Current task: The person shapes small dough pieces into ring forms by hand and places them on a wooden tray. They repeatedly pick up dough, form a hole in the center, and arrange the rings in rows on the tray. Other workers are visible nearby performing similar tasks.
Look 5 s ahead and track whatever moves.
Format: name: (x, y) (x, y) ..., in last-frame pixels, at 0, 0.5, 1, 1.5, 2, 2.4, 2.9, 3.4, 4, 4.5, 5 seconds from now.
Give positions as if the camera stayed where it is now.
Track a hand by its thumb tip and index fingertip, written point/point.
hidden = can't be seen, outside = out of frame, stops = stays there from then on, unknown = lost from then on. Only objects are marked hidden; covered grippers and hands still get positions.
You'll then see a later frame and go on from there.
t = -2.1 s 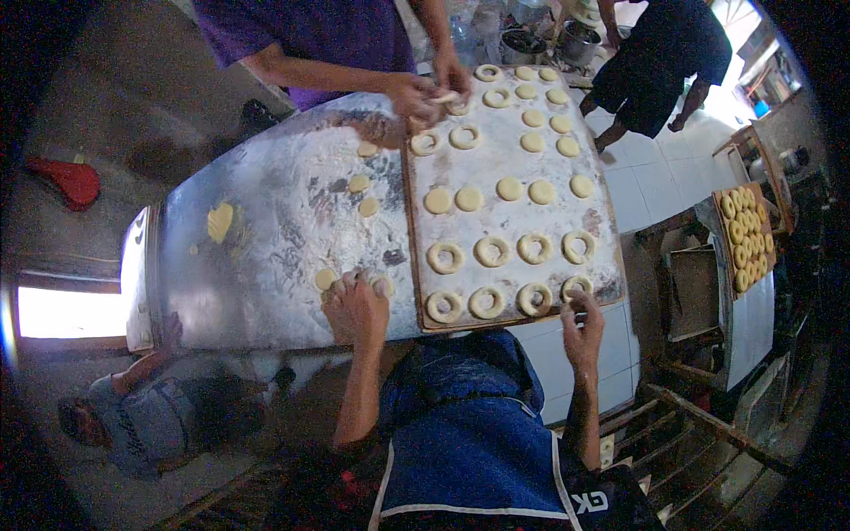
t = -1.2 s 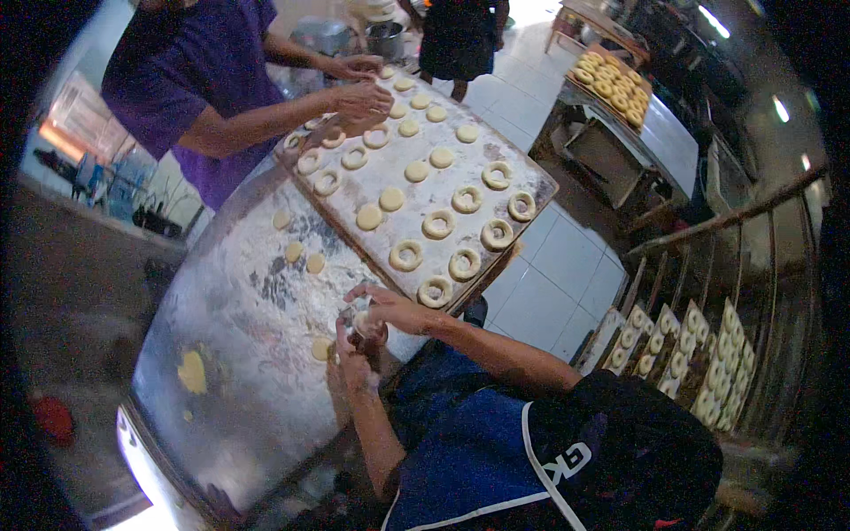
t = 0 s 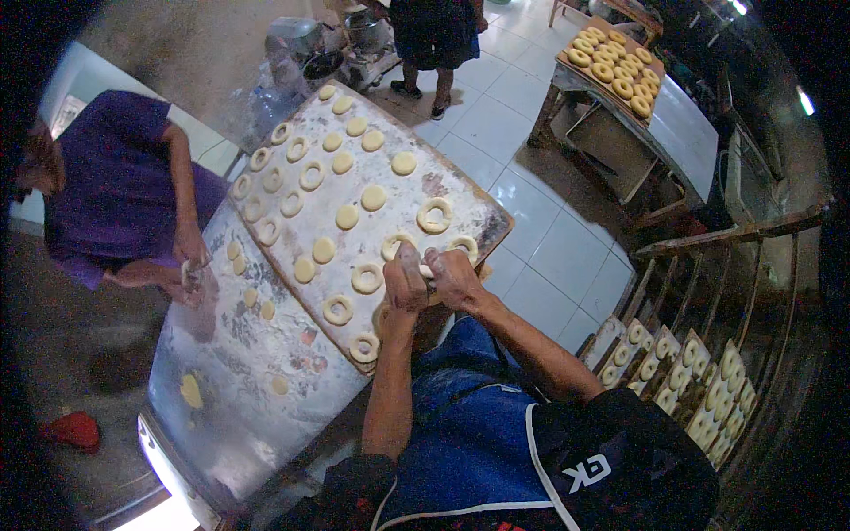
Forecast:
dough piece: (426, 269) (486, 226) stops
dough piece: (279, 385) (279, 385) (279, 385) (284, 386) (289, 383) (293, 380) (324, 333) (394, 271) (458, 183) (455, 189) (454, 191)
dough piece: (373, 198) (373, 198) (373, 198) (373, 198) (373, 198) (373, 198) (373, 198) (373, 198) (373, 198) (373, 198) (368, 226)
left hand: (405, 260)/(398, 263) (462, 202)/(461, 206) (455, 235)/(445, 219) (288, 387)/(274, 381) (293, 382)/(294, 375) (303, 385)/(284, 369) (319, 315)/(323, 309) (377, 262)/(372, 251) (430, 179)/(423, 178) (427, 241)/(424, 223) (361, 240)/(340, 235)
right hand: (424, 258)/(422, 269) (488, 232)/(497, 217) (512, 228)/(517, 207) (388, 311)/(376, 294) (296, 384)/(282, 362) (293, 358)/(301, 359) (305, 317)/(329, 330) (387, 266)/(399, 272) (461, 193)/(469, 181) (461, 182)/(460, 164) (406, 179)/(408, 173)

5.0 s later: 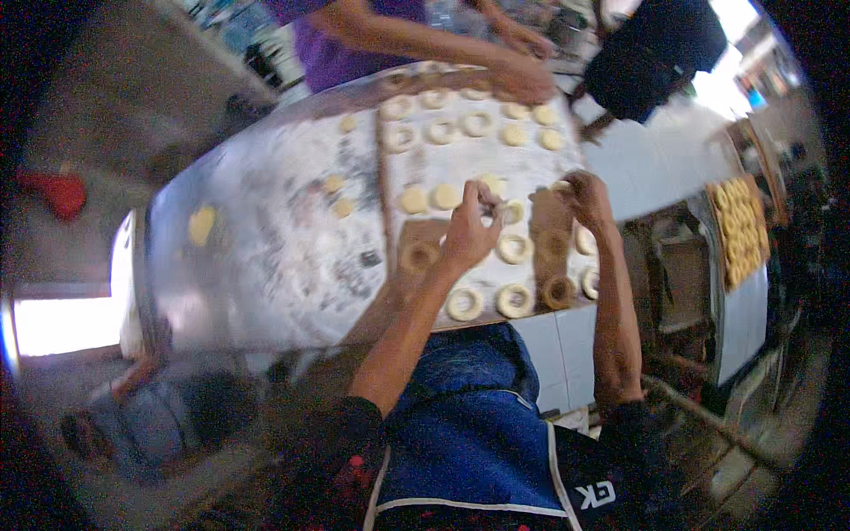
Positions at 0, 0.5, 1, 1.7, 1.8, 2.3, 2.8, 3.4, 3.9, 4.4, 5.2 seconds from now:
dough piece: (509, 211) (317, 281) (320, 271) (445, 226) (470, 224) (579, 191) stops
dough piece: (563, 190) (338, 275) (341, 271) (346, 264) stops
dough piece: (489, 186) (489, 186) (489, 186) (489, 186) (489, 186) (489, 186) (485, 175) (349, 228) (343, 247) (364, 242) (522, 218)
dough piece: (445, 196) (445, 196) (445, 196) (445, 196) (445, 196) (445, 196) (441, 198) (306, 266) hidden hidden (310, 277)
left hand: (491, 217)/(475, 197) (318, 283)/(311, 277) (320, 281)/(317, 265) (424, 201)/(436, 208) (464, 198)/(470, 208) (566, 173)/(555, 169) (436, 198)/(426, 184) (318, 270)/(302, 262) (347, 246)/(348, 238) (349, 240)/(355, 228) (520, 197)/(503, 187)
right hand: (554, 194)/(557, 189) (342, 278)/(339, 258) (324, 287)/(318, 254) (447, 205)/(453, 239) (477, 200)/(478, 239) (570, 201)/(581, 192) (483, 191)/(484, 176) (358, 224)/(363, 212) (354, 252)/(368, 230) (391, 215)/(389, 238) (530, 203)/(521, 220)

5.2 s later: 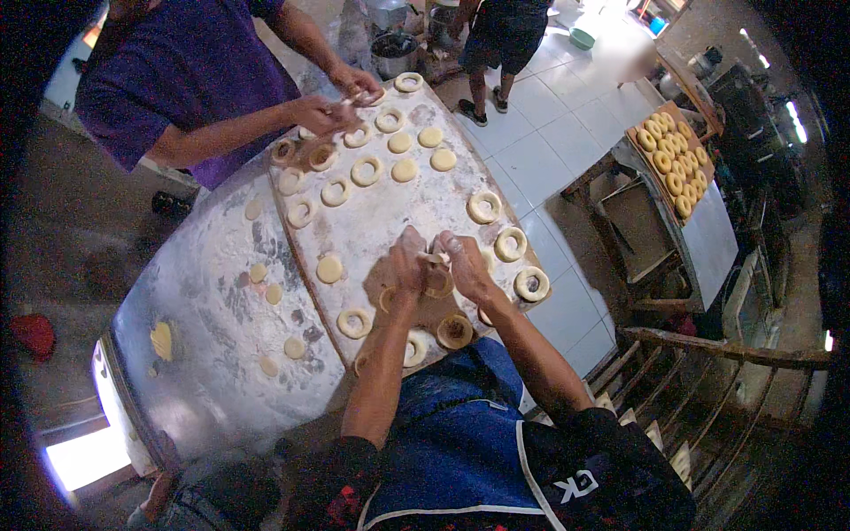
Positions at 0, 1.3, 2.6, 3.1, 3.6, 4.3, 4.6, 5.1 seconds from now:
dough piece: (294, 348) (283, 362) (337, 299) (409, 261) (409, 244) stops
dough piece: (433, 255) (446, 229) stops
dough piece: (268, 365) (268, 365) (268, 365) (268, 365) (268, 365) (276, 363) (272, 373) (298, 330)
left hand: (425, 235)/(409, 227) (281, 372)/(279, 363) (313, 286)/(329, 273) (387, 244)/(378, 240) (364, 271)/(344, 260) (274, 378)/(272, 365) (264, 372)/(267, 359) (283, 337)/(289, 332)
right hand: (435, 239)/(435, 255) (298, 361)/(297, 345) (334, 286)/(355, 305) (400, 260)/(406, 247) (422, 275)/(421, 250) (278, 371)/(273, 350) (276, 382)/(256, 357) (302, 315)/(316, 332)

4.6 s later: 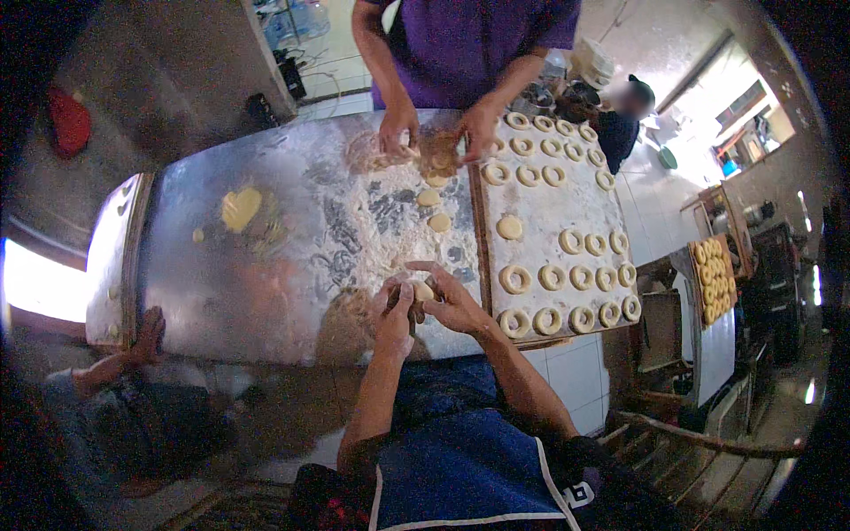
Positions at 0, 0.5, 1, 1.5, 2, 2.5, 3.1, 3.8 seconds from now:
dough piece: (420, 289) (469, 261) (533, 262) (536, 240) stops
dough piece: (510, 227) (510, 227) (510, 227) (504, 230) (439, 268) (417, 266) (466, 253) (512, 242)
left hand: (407, 285)/(407, 276) (465, 257)/(459, 259) (503, 248)/(505, 247) (502, 236)/(493, 217) (435, 273)/(423, 267) (418, 267)/(411, 261) (458, 243)/(451, 247) (500, 228)/(497, 238)
right hand: (425, 298)/(413, 265) (471, 252)/(466, 275) (549, 239)/(539, 266) (538, 270)/(540, 246) (456, 274)/(458, 257) (418, 275)/(427, 247) (473, 235)/(464, 263) (528, 227)/(507, 243)

